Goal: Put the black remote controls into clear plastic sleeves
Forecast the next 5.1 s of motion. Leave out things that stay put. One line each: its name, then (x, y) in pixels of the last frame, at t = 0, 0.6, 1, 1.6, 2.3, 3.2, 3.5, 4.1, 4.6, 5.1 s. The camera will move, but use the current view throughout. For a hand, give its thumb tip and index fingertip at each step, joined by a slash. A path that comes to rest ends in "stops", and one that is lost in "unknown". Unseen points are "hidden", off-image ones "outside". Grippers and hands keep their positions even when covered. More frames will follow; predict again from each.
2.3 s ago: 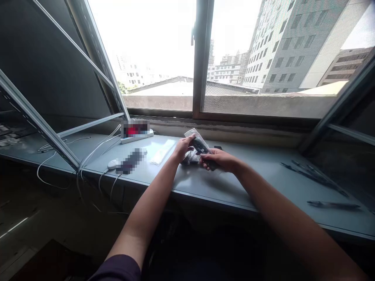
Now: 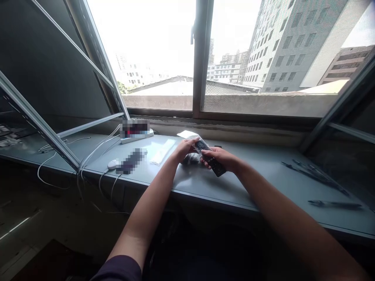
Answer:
black remote control: (212, 158) (215, 152) (213, 154) (213, 155) (214, 154) (218, 152) (212, 144) (216, 142) (219, 143) (215, 143)
clear plastic sleeve: (191, 138) (185, 138) (195, 143) (189, 137) (165, 149) (162, 151) stops
left hand: (200, 136)/(199, 143) (179, 130)/(184, 131) (188, 131)/(192, 132) (179, 131)/(180, 133) (169, 139)/(166, 136) (211, 138)/(213, 137) (202, 130)/(202, 130) (187, 136)/(191, 139) stops
right hand: (199, 152)/(202, 156) (204, 145)/(201, 144) (202, 148)/(198, 146) (201, 149)/(197, 146) (203, 146)/(199, 145) (216, 133)/(208, 144) (214, 138)/(205, 142) (217, 136)/(209, 136) stops

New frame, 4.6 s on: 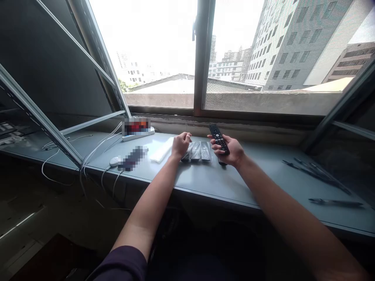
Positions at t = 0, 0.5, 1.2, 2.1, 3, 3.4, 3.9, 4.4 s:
black remote control: (220, 140) (216, 141) (210, 141) (219, 139) (224, 154) (220, 153) (217, 152) (216, 149)
black remote control: (222, 158) (222, 158) (222, 158) (222, 158) (217, 154) (213, 154) (210, 152) (210, 150)
left hand: (189, 134)/(193, 137) (189, 134)/(193, 137) (189, 134)/(193, 137) (190, 134)/(193, 137) (195, 139)/(196, 143) (199, 148)/(198, 142) (201, 149)/(200, 145) (200, 149)/(201, 146)
right hand: (220, 136)/(212, 134) (218, 136)/(211, 135) (206, 143)/(208, 138) (219, 134)/(221, 128) (215, 148)/(217, 145) (210, 149)/(209, 147) (210, 147)/(209, 146) (201, 153)/(201, 147)

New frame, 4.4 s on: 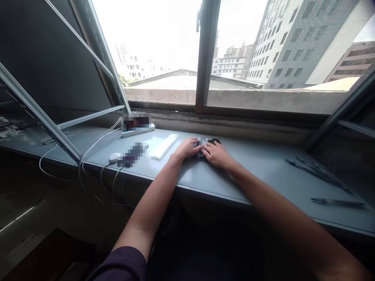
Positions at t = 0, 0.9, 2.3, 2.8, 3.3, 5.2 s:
black remote control: hidden hidden (183, 148) (199, 142) (203, 146) (209, 154)
clear plastic sleeve: hidden hidden (183, 147) (199, 141) (202, 143) (200, 137)
left hand: (202, 147)/(202, 144) (201, 148)/(202, 144) (185, 134)/(179, 129) (195, 129)/(196, 128) unknown
right hand: (202, 151)/(202, 145) (199, 152)/(203, 145) (204, 144)/(205, 144) (203, 136)/(196, 141) (200, 148)/(198, 150) (199, 149)/(199, 152)

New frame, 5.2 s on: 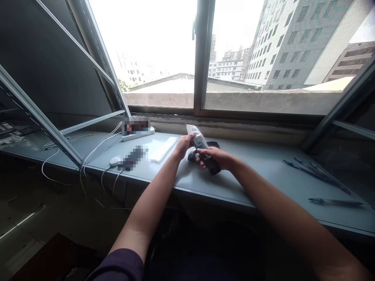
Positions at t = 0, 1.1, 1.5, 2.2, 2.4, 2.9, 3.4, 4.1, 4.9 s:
black remote control: (207, 156) (214, 155) (215, 153) (212, 167) (212, 169) (212, 167) (210, 160) (210, 161) (210, 164)
clear plastic sleeve: (197, 140) (177, 135) (191, 137) (187, 149) (186, 151) (187, 147) (191, 138) (187, 136) (164, 148)
right hand: (197, 151)/(197, 154) (201, 144)/(199, 146) (204, 140)/(196, 141) (199, 166)/(192, 169) (200, 171)/(192, 174) (199, 167)/(192, 170) (197, 158)/(191, 161) (198, 157)/(189, 158) (197, 161)/(190, 163)

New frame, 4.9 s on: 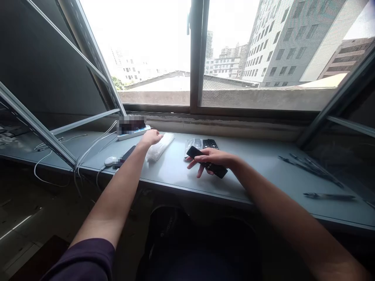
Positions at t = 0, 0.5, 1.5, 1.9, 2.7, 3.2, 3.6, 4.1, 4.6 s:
black remote control: (207, 162) (207, 161) (210, 142) (212, 141) (210, 141) (209, 140) (204, 135) (207, 132) (223, 147)
left hand: (163, 137)/(160, 136) (171, 148)/(165, 138) (190, 130)/(193, 135) (192, 133)/(194, 138) (193, 135)/(194, 140) (193, 135)/(194, 141) (193, 135)/(194, 140) (193, 135)/(195, 141) (195, 139)/(197, 140)
right hand: (194, 159)/(187, 161) (194, 158)/(187, 161) (210, 134)/(204, 135) (210, 133)/(203, 135) (209, 135)/(204, 136) (208, 137)/(204, 136) (203, 141)/(203, 135) (204, 137)/(205, 132) (220, 141)/(224, 135)

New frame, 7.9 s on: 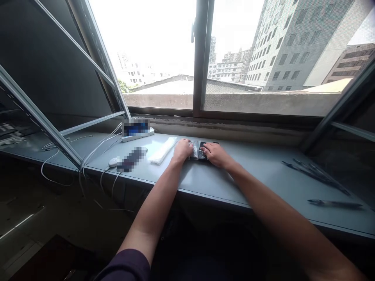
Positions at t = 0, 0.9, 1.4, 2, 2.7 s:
black remote in clear sleeve: (188, 151) (188, 143) (200, 146) (200, 149) (202, 149)
left hand: (192, 144)/(191, 142) (187, 134)/(185, 130) (195, 131)/(190, 125) (193, 129)/(190, 126) (194, 130)/(202, 135)
right hand: (202, 149)/(202, 146) (204, 140)/(201, 141) (203, 142)/(198, 149) (201, 148)/(195, 156) (199, 153)/(196, 155)

